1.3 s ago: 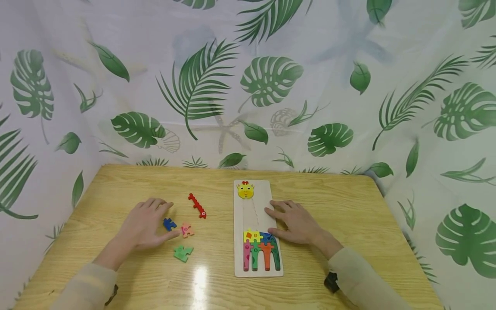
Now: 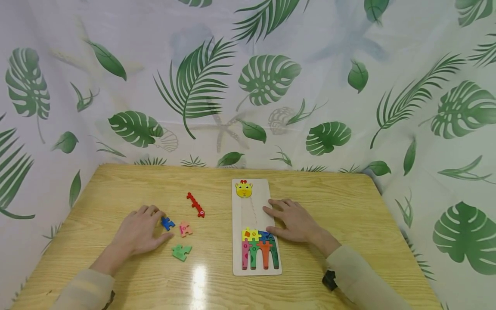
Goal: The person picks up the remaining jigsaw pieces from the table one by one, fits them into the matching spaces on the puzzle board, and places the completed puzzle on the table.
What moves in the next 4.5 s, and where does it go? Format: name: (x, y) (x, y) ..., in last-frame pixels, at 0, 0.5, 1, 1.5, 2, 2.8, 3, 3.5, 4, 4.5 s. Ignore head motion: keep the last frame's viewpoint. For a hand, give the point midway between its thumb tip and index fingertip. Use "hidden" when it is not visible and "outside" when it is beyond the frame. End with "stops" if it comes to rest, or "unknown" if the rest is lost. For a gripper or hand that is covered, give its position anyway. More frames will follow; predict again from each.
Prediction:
small blue jigsaw piece: (167, 223) (167, 223) (167, 224) (168, 223) (169, 223) (171, 219) (177, 219) (185, 219) (196, 215) (205, 213)
left hand: (183, 217) (181, 218) (181, 218) (182, 218) (183, 217) (185, 213) (190, 213) (198, 213) (207, 210) (217, 208)

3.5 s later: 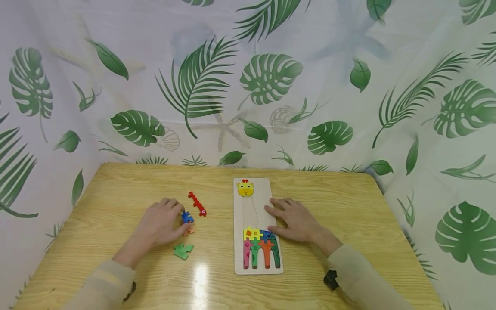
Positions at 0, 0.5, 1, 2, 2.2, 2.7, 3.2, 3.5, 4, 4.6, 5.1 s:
small blue jigsaw piece: (187, 218) (197, 214) (207, 212) (222, 208) (225, 207) (231, 205) (238, 201) (239, 201) (242, 200) stops
left hand: (200, 212) (209, 209) (218, 207) (232, 203) (235, 202) (241, 200) (246, 196) (247, 196) (250, 196) stops

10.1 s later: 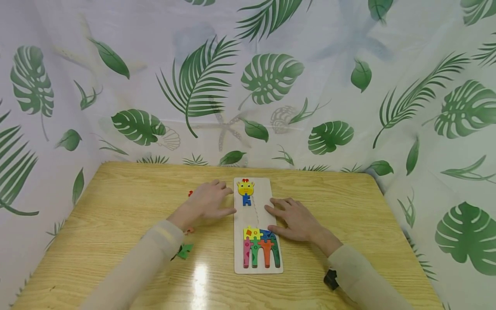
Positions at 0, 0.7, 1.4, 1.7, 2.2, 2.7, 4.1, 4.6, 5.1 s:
left hand: (243, 197) (237, 194) (228, 197) (222, 201) (214, 206) (206, 211) (201, 218) stops

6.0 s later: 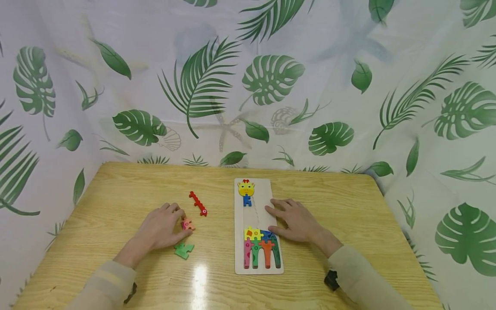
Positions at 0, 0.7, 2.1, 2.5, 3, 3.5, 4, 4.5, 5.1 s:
small pink jigsaw piece: (188, 225) (191, 223) (209, 211) (216, 209) (222, 208) (229, 207) (235, 207) (240, 207) (244, 205)
left hand: (201, 219) (203, 216) (221, 206) (227, 205) (233, 204) (240, 203) (245, 202) (249, 202) (252, 201)

